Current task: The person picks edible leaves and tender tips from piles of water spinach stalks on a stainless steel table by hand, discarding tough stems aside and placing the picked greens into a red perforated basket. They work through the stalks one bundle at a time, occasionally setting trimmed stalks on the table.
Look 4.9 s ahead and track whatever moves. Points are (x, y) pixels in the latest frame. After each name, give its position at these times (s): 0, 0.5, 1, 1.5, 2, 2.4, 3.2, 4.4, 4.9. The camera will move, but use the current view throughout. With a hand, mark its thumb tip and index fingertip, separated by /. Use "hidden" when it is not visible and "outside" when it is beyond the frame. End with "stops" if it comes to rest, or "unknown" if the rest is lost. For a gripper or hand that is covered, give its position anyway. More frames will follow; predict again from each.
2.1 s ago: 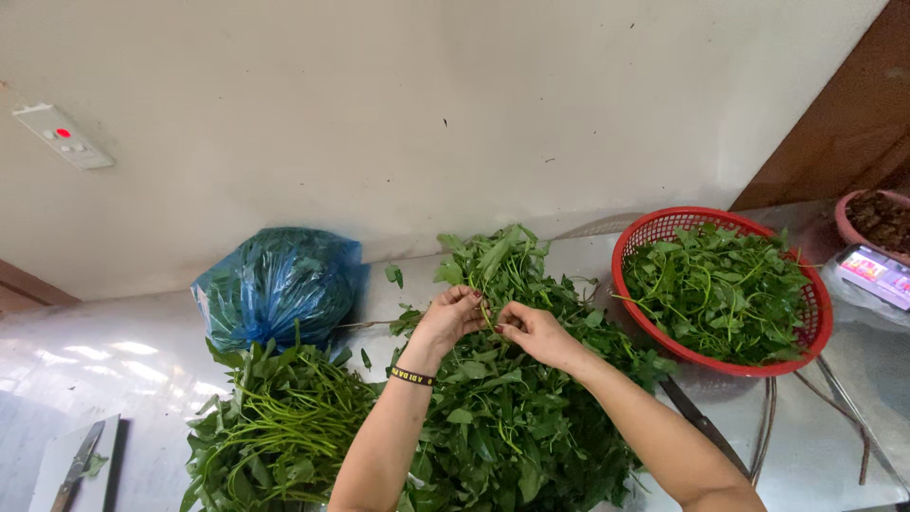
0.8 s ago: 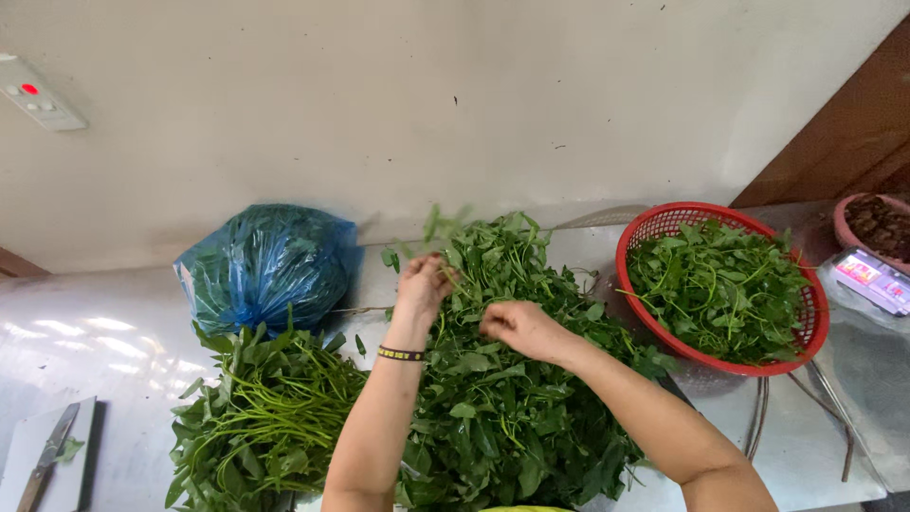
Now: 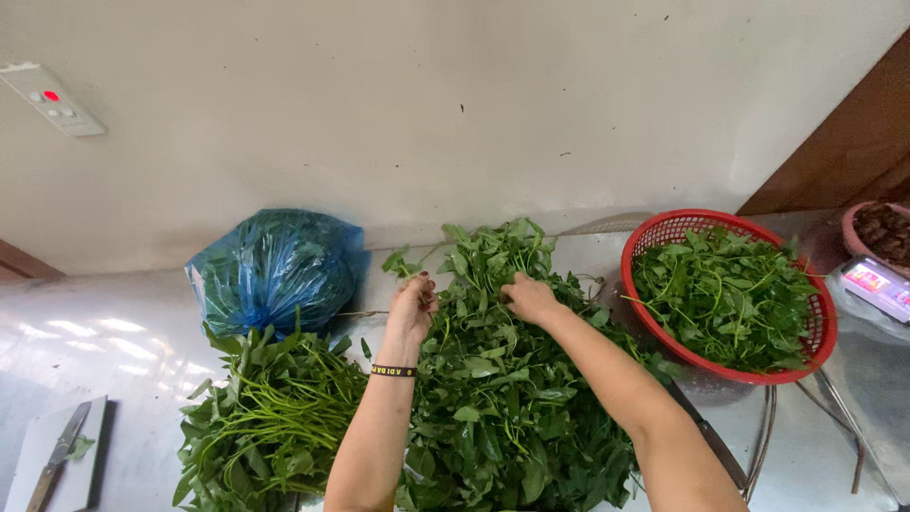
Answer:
small bunch of water spinach stalks: (408, 269) (435, 275) (452, 284) (496, 280) (481, 257) (428, 252) (419, 259) (431, 263) (430, 261)
left hand: (424, 274)/(423, 275) (455, 290)/(456, 289) (467, 303)/(458, 301) (508, 295)/(512, 298) (489, 269)/(488, 270) (441, 257)/(437, 258) (432, 266)/(436, 263) (438, 273)/(445, 276) (439, 274)/(448, 277)
right hand: (508, 304)/(501, 287) (528, 298)/(527, 286) (552, 299)/(547, 290) (544, 294)/(538, 288) (511, 288)/(512, 286) (491, 333)/(496, 311) (512, 320)/(488, 308) (697, 253)/(687, 251) (579, 310)/(567, 302)

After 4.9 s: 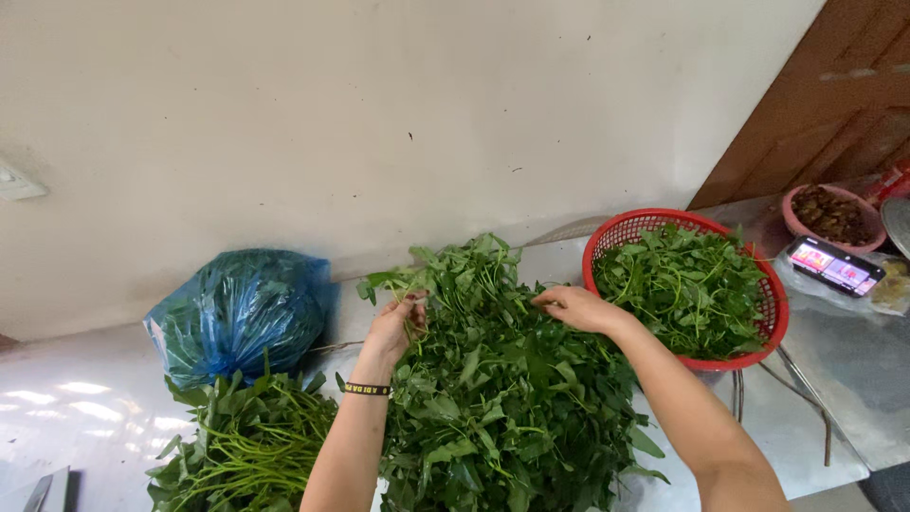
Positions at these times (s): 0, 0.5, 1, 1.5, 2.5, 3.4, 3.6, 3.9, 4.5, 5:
small bunch of water spinach stalks: (401, 284) (399, 290) (412, 293) (412, 290) (444, 287) (438, 285) (439, 283) (418, 268) (435, 278) (441, 284)
leafy water spinach sprig: (532, 302) (644, 251) hidden hidden hidden hidden hidden hidden hidden hidden
plucked water spinach leaves: hidden hidden hidden hidden hidden hidden (470, 288) (539, 225) hidden hidden
left hand: (412, 296)/(421, 298) (407, 293)/(417, 296) (412, 300)/(428, 303) (417, 295)/(432, 296) (455, 296)/(455, 293) (444, 300)/(442, 300) (446, 296)/(445, 296) (423, 283)/(433, 285) (428, 291)/(440, 290) (451, 295)/(448, 297)
right hand: (552, 316)/(540, 309) (645, 272)/(648, 257) (499, 365)/(495, 357) (502, 291)/(508, 283) (503, 303)/(500, 291) (460, 304)/(465, 301) (463, 309)/(468, 309) (565, 274)/(561, 267) (491, 293)/(496, 284) (479, 322)/(478, 307)

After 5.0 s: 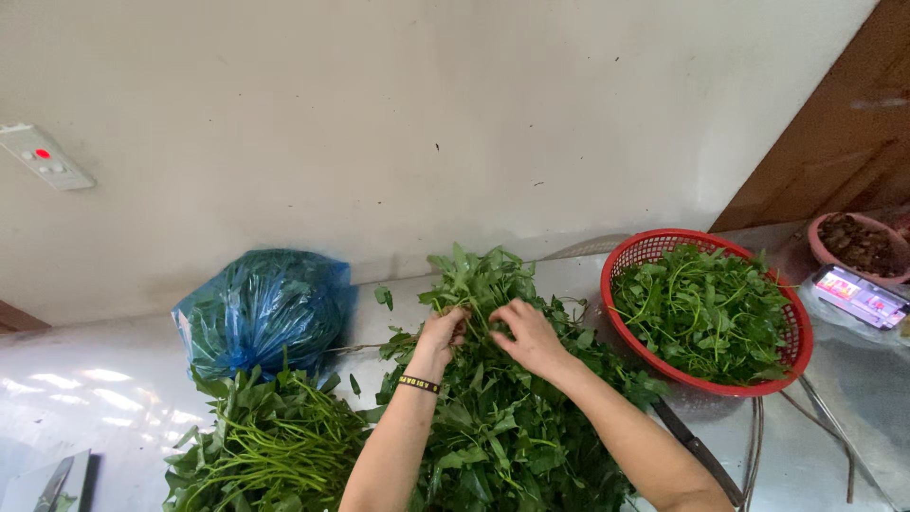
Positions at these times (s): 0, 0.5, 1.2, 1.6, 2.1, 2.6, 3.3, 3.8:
small bunch of water spinach stalks: (458, 294) (435, 307) (454, 307) (421, 303) (440, 307) (441, 303) (424, 288) (446, 296)
left hand: (467, 306)/(464, 307) (442, 309)/(449, 309) (468, 311)/(468, 317) (440, 305)/(441, 304) (452, 309)/(456, 314) (455, 304)/(458, 306) (432, 280)/(433, 283) (441, 288)/(444, 291)

